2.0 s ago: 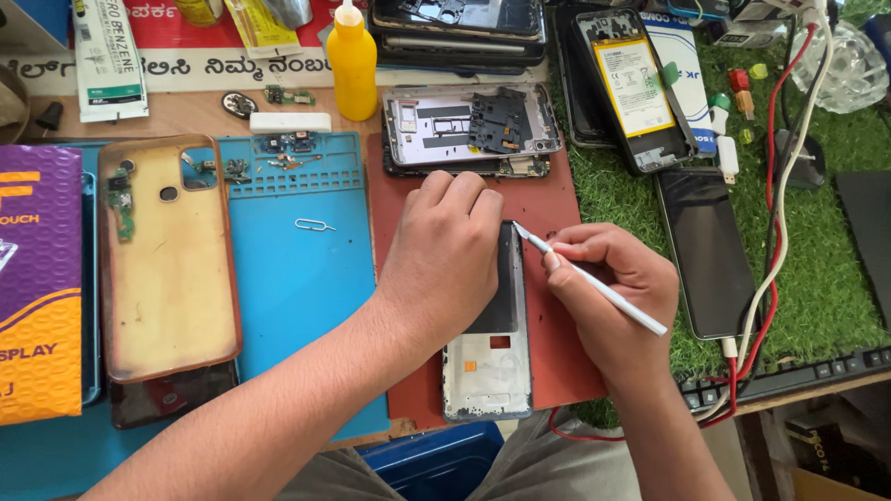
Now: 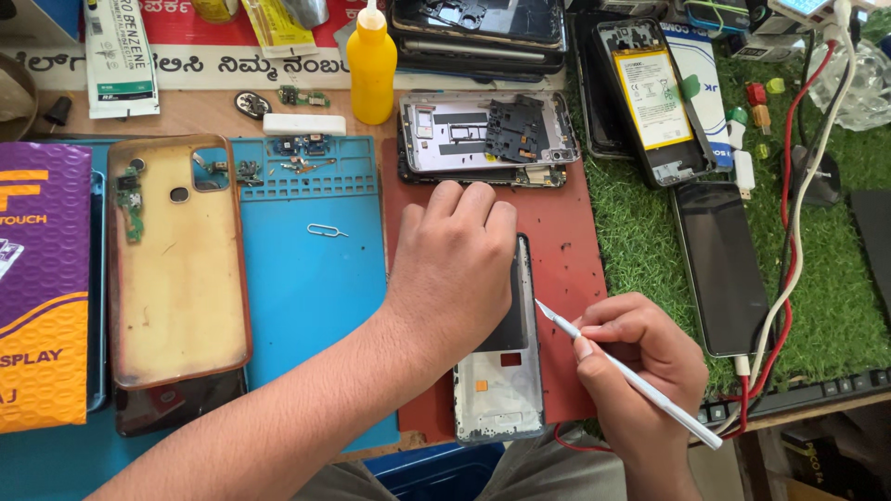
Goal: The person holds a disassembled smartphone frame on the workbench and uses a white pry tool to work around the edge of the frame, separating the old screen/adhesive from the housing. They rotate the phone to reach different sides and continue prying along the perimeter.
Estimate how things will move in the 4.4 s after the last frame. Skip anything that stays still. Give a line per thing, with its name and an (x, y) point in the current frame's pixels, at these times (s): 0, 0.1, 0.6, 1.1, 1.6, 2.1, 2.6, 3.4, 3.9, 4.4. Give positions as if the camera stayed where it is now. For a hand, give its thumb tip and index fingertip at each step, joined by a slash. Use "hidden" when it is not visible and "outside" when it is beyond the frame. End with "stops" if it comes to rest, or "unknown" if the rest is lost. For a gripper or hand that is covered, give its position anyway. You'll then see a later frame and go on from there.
white pry tool: (629, 374) (628, 374) (616, 389) (615, 389) (575, 389) (582, 404) (574, 383) (595, 394) (589, 386) (583, 382)
right hand: (583, 345)/(591, 339) (583, 346)/(591, 340) (573, 349)/(589, 349) (570, 349)/(589, 350) (541, 346)/(566, 350) (550, 351)/(571, 357) (545, 345)/(566, 351) (556, 349)/(577, 352) (550, 343)/(569, 342) (545, 339)/(565, 341)

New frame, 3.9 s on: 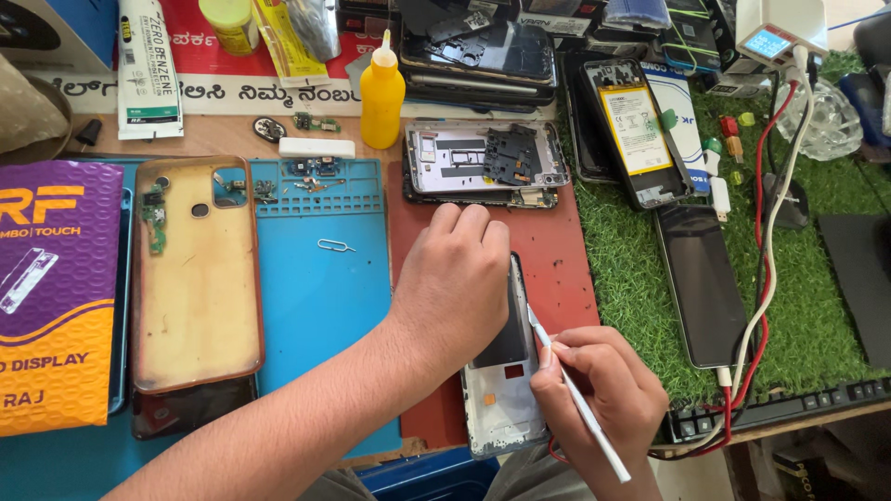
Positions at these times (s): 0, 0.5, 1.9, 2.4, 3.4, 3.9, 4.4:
white pry tool: (578, 395) (572, 391) (583, 363) (601, 373) (605, 367) (602, 364) (629, 350)
right hand: (541, 354)/(559, 353) (537, 350)/(555, 352) (556, 333)/(564, 330) (569, 335)/(573, 338) (571, 330)/(574, 330) (567, 331)/(573, 328) (598, 309)/(583, 298)

